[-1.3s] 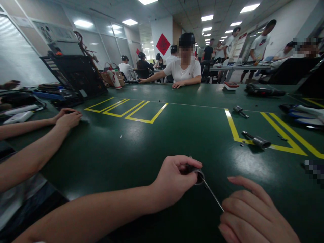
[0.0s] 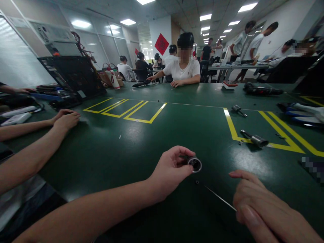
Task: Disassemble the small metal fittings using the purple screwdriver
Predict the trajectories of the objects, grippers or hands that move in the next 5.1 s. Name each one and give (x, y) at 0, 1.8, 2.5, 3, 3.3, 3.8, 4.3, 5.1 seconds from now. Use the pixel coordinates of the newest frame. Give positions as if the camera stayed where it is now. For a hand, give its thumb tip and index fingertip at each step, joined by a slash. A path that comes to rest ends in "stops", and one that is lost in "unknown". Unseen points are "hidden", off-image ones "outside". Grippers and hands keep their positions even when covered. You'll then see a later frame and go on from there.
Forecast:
purple screwdriver: (234, 209) (221, 206) hidden hidden (208, 203) (267, 159) (253, 136) (218, 178)
cylindrical metal fitting: (193, 164) (198, 173) (198, 175) (185, 152) (168, 121) (166, 122) stops
cylindrical metal fitting: (256, 140) (256, 140) (256, 140) (256, 140) (256, 140) (256, 140) (258, 138) (205, 180)
left hand: (197, 170)/(196, 157) (200, 173)/(204, 163) (196, 171)/(205, 166) (184, 151)/(189, 145) (167, 123)/(170, 115) (168, 124)/(167, 113) (182, 151)/(187, 142) (200, 189)/(206, 184)
right hand: (242, 203)/(247, 227) (223, 212)/(216, 223) unknown

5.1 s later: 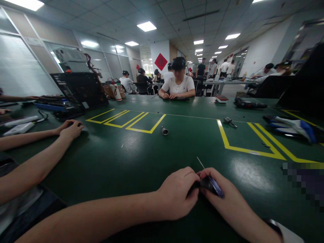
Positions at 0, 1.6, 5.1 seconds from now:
purple screwdriver: (212, 181) (231, 182) (210, 201)
cylindrical metal fitting: (201, 184) (193, 173) (191, 175)
left hand: (196, 192)/(202, 187) (193, 172)/(190, 164) (194, 177)/(191, 169)
right hand: (206, 188)/(199, 182) (221, 181)/(221, 190) (211, 204)/(203, 201)

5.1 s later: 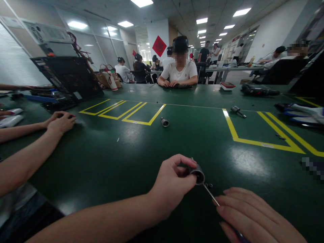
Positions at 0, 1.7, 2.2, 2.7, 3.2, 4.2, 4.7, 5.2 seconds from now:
purple screwdriver: (224, 213) hidden (248, 184) (255, 215) (244, 222) (250, 190) (240, 209) (240, 220)
cylindrical metal fitting: (197, 175) (195, 173) (197, 170) (199, 167) (202, 175) (195, 167) (195, 166) (199, 175)
small black nut: (211, 186) (211, 186) (211, 186) (212, 170) hidden hidden hidden hidden
left hand: (201, 179)/(197, 169) (198, 177)/(196, 166) (201, 176)/(199, 161) (202, 175)/(199, 159) (206, 183)/(204, 168) (199, 175)/(197, 157) (198, 170)/(196, 157) (201, 178)/(203, 165)

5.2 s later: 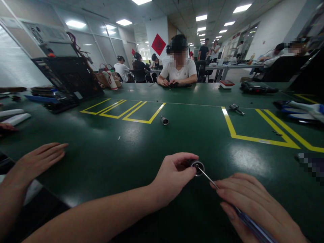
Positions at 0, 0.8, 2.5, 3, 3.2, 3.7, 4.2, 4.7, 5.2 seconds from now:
purple screwdriver: (233, 206) (226, 210) hidden hidden hidden (228, 192) (223, 186) (218, 192) (219, 189)
cylindrical metal fitting: (165, 121) (165, 121) hidden hidden (221, 158) (185, 161) (186, 162) (189, 171) (188, 168)
cylindrical metal fitting: (196, 168) (194, 172) hidden (162, 122) stops
left hand: (199, 171)/(201, 159) (194, 169)/(203, 164) (174, 123)/(173, 121) (218, 144)/(213, 138) (232, 170)/(217, 157) (193, 168)/(187, 161) (199, 167)/(189, 165) (196, 168)/(191, 170) (194, 166)/(190, 169)
right hand: (228, 203)/(215, 196) (227, 202)/(214, 203) unknown

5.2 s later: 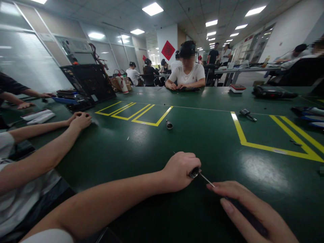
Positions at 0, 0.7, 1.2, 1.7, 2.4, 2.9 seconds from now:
purple screwdriver: (225, 197) (224, 199) (224, 190) (220, 193) (224, 189) (222, 190)
left hand: (200, 172)/(196, 174) (199, 170)/(195, 170) (205, 176)/(197, 176) (205, 177)/(197, 176) (204, 175)/(197, 176) (202, 174)/(196, 176)
right hand: (222, 202)/(210, 189) (222, 205)/(211, 192) (231, 191)/(216, 191) (230, 193)/(215, 191) (231, 188)/(217, 188) (226, 191)/(213, 190)

